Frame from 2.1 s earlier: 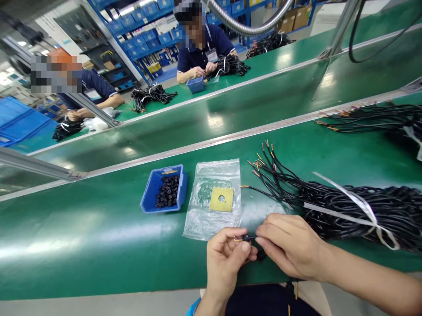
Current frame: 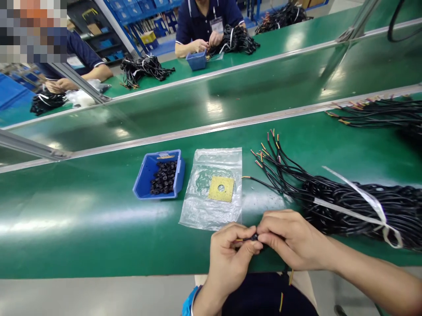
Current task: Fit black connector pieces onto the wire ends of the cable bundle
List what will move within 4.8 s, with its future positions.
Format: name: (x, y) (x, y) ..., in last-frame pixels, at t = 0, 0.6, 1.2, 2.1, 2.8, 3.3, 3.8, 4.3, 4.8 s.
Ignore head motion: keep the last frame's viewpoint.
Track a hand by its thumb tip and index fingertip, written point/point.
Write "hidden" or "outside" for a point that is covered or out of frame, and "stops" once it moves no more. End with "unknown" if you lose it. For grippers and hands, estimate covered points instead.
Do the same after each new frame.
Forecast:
black connector piece: hidden hidden hidden hidden hidden hidden hidden (219, 192) (223, 203)
black cable with stripped ends: (270, 237) (270, 229) (297, 262) (282, 251) hidden hidden hidden hidden hidden
black cable with stripped ends: hidden hidden hidden (278, 201) (259, 225) (255, 228) (257, 226) (274, 216) (276, 214)
black cable with stripped ends: hidden hidden hidden hidden (260, 221) (257, 225) (261, 223) (277, 212) (281, 212)
left hand: (262, 241)/(260, 235) (246, 232)/(238, 223) outside/(316, 299) (266, 263)/(276, 258) (230, 228)/(227, 209) (206, 211)/(211, 210) (162, 181)/(163, 179) (215, 193)/(223, 190) (225, 194)/(232, 181)
right hand: (262, 233)/(264, 246) (260, 227)/(267, 238) (293, 205)/(290, 212) (286, 201)/(277, 187) (246, 225)/(259, 237) (253, 229)/(256, 234) (254, 225)/(256, 231) (266, 213)/(265, 216) (268, 212)/(264, 212)

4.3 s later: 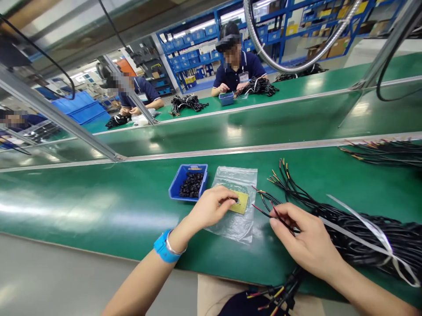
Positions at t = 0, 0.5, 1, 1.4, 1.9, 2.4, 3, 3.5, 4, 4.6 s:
black connector piece: (236, 200) (239, 207) (243, 217) (247, 219) (255, 227) (258, 233) (258, 232) (259, 233) (261, 232) (262, 230)
black cable with stripped ends: (280, 222) (281, 220) (275, 226) (276, 227) (273, 229) (275, 236) (275, 236) (275, 237) (275, 234) (276, 231)
black cable with stripped ends: (283, 219) (286, 220) (284, 226) (286, 228) (284, 234) (284, 239) (284, 241) (284, 240) (283, 236) (281, 229)
left hand: (233, 201)/(239, 200) (240, 204)/(247, 194) (245, 219)/(242, 212) (248, 225)/(247, 218) (257, 234)/(256, 224) (265, 240)/(262, 233) (266, 238)/(263, 232) (269, 239)/(265, 236) (271, 239)/(264, 236) (261, 236)/(250, 218)
right hand: (273, 219)/(273, 222) (275, 218)/(272, 218) (270, 223)/(267, 229) (270, 224)/(267, 231) (272, 230)/(267, 234) (272, 233)/(270, 242) (269, 234)/(266, 245) (269, 233)/(269, 246) (271, 231)/(271, 240) (268, 225)/(279, 240)

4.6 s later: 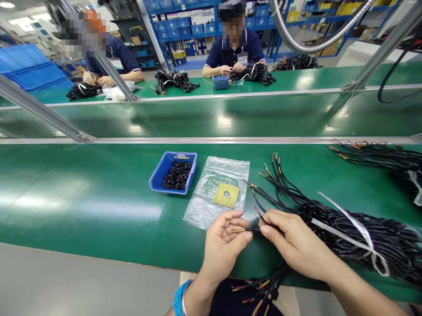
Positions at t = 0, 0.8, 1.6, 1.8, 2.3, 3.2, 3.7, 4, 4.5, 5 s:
black connector piece: (256, 230) (262, 264) (262, 264) (262, 264) (262, 264) (262, 264) (262, 264) (262, 264) hidden hidden
black connector piece: hidden hidden (192, 193) (219, 195) (225, 202) (240, 216) (248, 227) (248, 229) (249, 236) (252, 238)
black cable with stripped ends: (268, 230) (270, 259) (270, 259) (270, 259) (270, 259) (270, 259) (270, 259) (270, 259) hidden hidden
black cable with stripped ends: (274, 227) (260, 237) (261, 230) (267, 221) (276, 219) (274, 226) (271, 231) (268, 233) (267, 238) (267, 240)
left hand: (254, 235)/(242, 215) (200, 209)/(206, 207) (197, 197)/(194, 190) (219, 198)/(222, 187) (231, 200)/(243, 192) (244, 220)/(239, 210) (254, 233)/(249, 224) (250, 230)/(246, 226) (252, 240)/(250, 229) (257, 243)/(256, 232)
right hand: (261, 223)/(271, 238) (261, 243)/(258, 243) (252, 233)/(255, 235) (260, 220)/(252, 217) (269, 215)/(264, 212) (270, 223)/(261, 227) (265, 228)/(258, 233) (261, 232)/(255, 233) (261, 235)/(261, 243) (260, 236)/(266, 249)

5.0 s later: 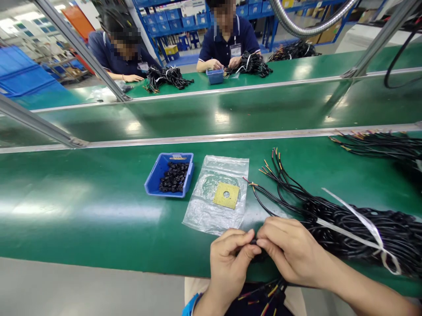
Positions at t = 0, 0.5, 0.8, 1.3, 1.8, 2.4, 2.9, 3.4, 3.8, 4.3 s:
black cable with stripped ends: (270, 242) (272, 239) (275, 244) (277, 248) (277, 245) (277, 243) (273, 238) (275, 242) (285, 253) (301, 280)
left hand: (259, 245)/(259, 235) (257, 243)/(255, 233) (261, 248)/(259, 238) (266, 251)/(264, 240) (267, 251)/(264, 240) (269, 249)/(266, 238) (251, 237)/(241, 223) (247, 242)/(241, 226) (271, 259)/(276, 257) (299, 295)/(307, 285)
right hand: (263, 238)/(269, 252) (266, 235)/(266, 245) (268, 240)/(270, 252) (269, 241)/(272, 254) (272, 238)/(274, 251) (271, 238)/(272, 250) (266, 236)/(264, 242) (267, 238)/(264, 245) (314, 237)/(301, 231) (290, 210)/(284, 208)

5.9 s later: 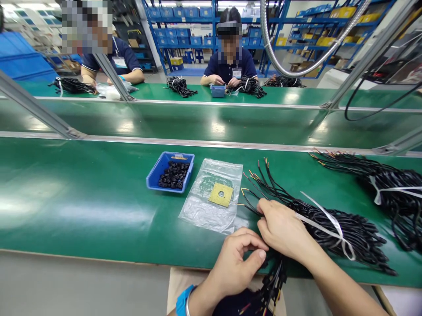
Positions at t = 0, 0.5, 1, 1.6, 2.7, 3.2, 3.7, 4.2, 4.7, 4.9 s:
black connector piece: hidden hidden hidden (188, 178) (234, 213) (238, 214) (238, 214) (246, 217) (244, 220) (247, 222)
black cable with stripped ends: (260, 214) (256, 223) (254, 219) (261, 215) (268, 217) (267, 217) (267, 220) (265, 220) (261, 222) (264, 224)
left hand: (268, 253)/(270, 255) (244, 219)/(245, 214) (175, 170)/(180, 171) (189, 179)/(188, 177) (236, 216)/(231, 211) (241, 218)/(236, 211) (239, 216)/(236, 209) (249, 215)/(246, 214) (247, 219)/(243, 220) (251, 224)/(246, 223)
right hand: (266, 216)/(261, 217) (247, 220)/(246, 231) (252, 221)/(248, 220) (257, 216)/(254, 214) (261, 216)/(258, 217) (261, 215)/(257, 217) (262, 219)/(256, 223) (262, 220)/(260, 222) (260, 224)/(261, 228) (262, 222)/(262, 229)

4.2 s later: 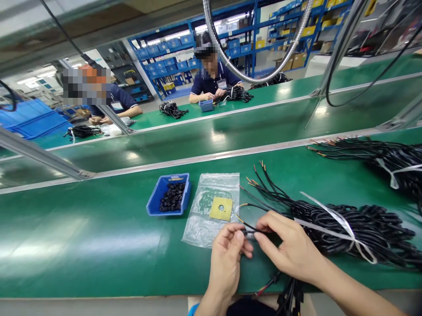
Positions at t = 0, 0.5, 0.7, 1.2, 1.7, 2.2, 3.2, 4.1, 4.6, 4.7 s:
black connector piece: (243, 232) (244, 234) (247, 236) (252, 242) (249, 235) (256, 241) (259, 243) (254, 237) stops
black cable with stripped ends: (264, 232) (262, 234) (264, 236) (267, 241) (265, 235) (269, 241) (274, 243) (268, 236) stops
left hand: (244, 229)/(244, 228) (245, 234)/(244, 234) (250, 238)/(247, 237) (259, 245)/(254, 243) (251, 234)/(247, 234) (263, 242)/(258, 240) (264, 246)/(263, 244) (247, 237)/(237, 227) stops
right hand: (260, 232)/(259, 234) (261, 236)/(262, 241) (261, 234)/(262, 242) (261, 241)/(264, 249) (262, 234)/(263, 241) (263, 240)/(267, 253) (263, 238)/(267, 249) (261, 236)/(266, 244) stops

